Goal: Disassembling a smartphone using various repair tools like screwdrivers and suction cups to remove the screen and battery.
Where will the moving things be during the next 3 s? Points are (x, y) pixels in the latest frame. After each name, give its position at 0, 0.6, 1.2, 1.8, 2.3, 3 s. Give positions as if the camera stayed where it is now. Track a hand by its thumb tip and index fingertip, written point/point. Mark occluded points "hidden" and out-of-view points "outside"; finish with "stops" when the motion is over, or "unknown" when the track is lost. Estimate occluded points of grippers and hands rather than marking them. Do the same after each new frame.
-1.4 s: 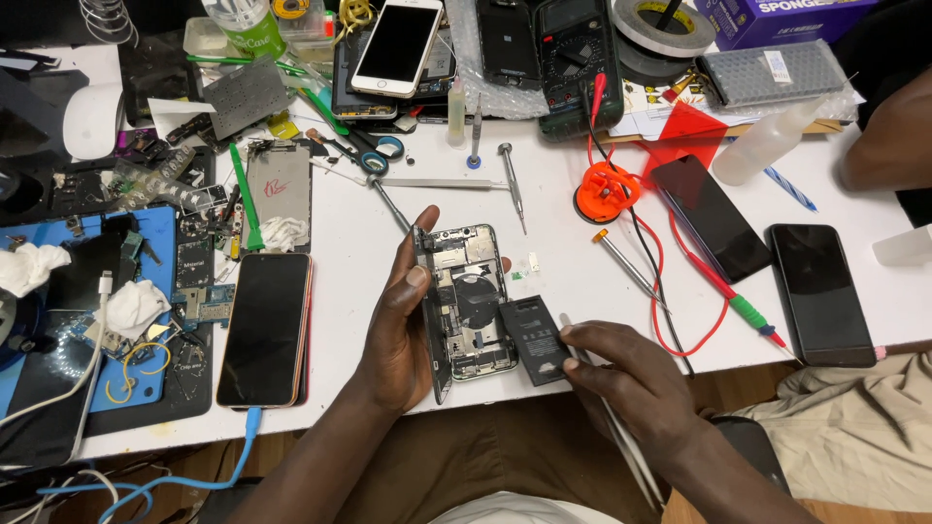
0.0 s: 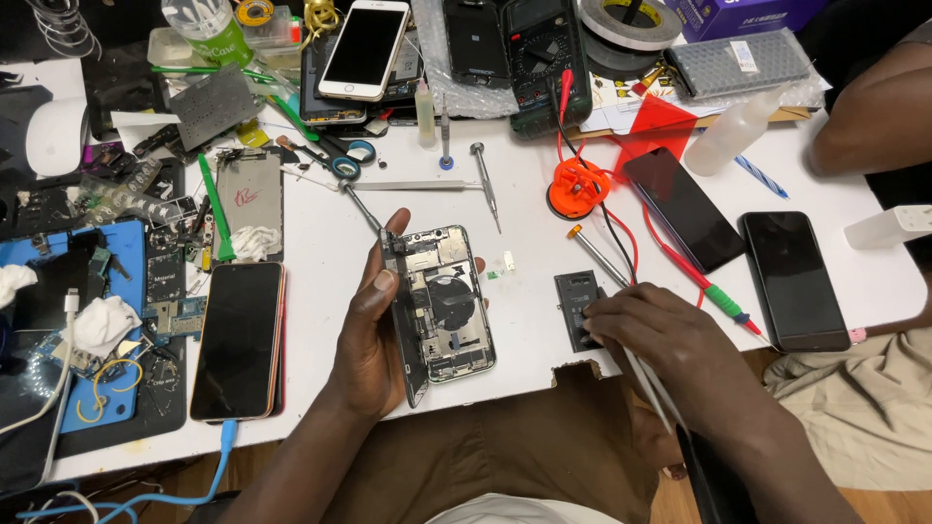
metal tweezers: (648, 386) (653, 373) (680, 286) (676, 287) (677, 293) (664, 293)
left hand: (392, 276)/(407, 214) (392, 274)/(408, 212) (396, 275)/(409, 213) (401, 280)/(411, 212) (403, 280)/(410, 213) (418, 290)/(419, 215)
right hand: (604, 338)/(591, 330) (608, 313)/(598, 300) (643, 297)/(646, 262) (648, 296)/(640, 272) (650, 300)/(641, 273) (636, 300)/(626, 278)

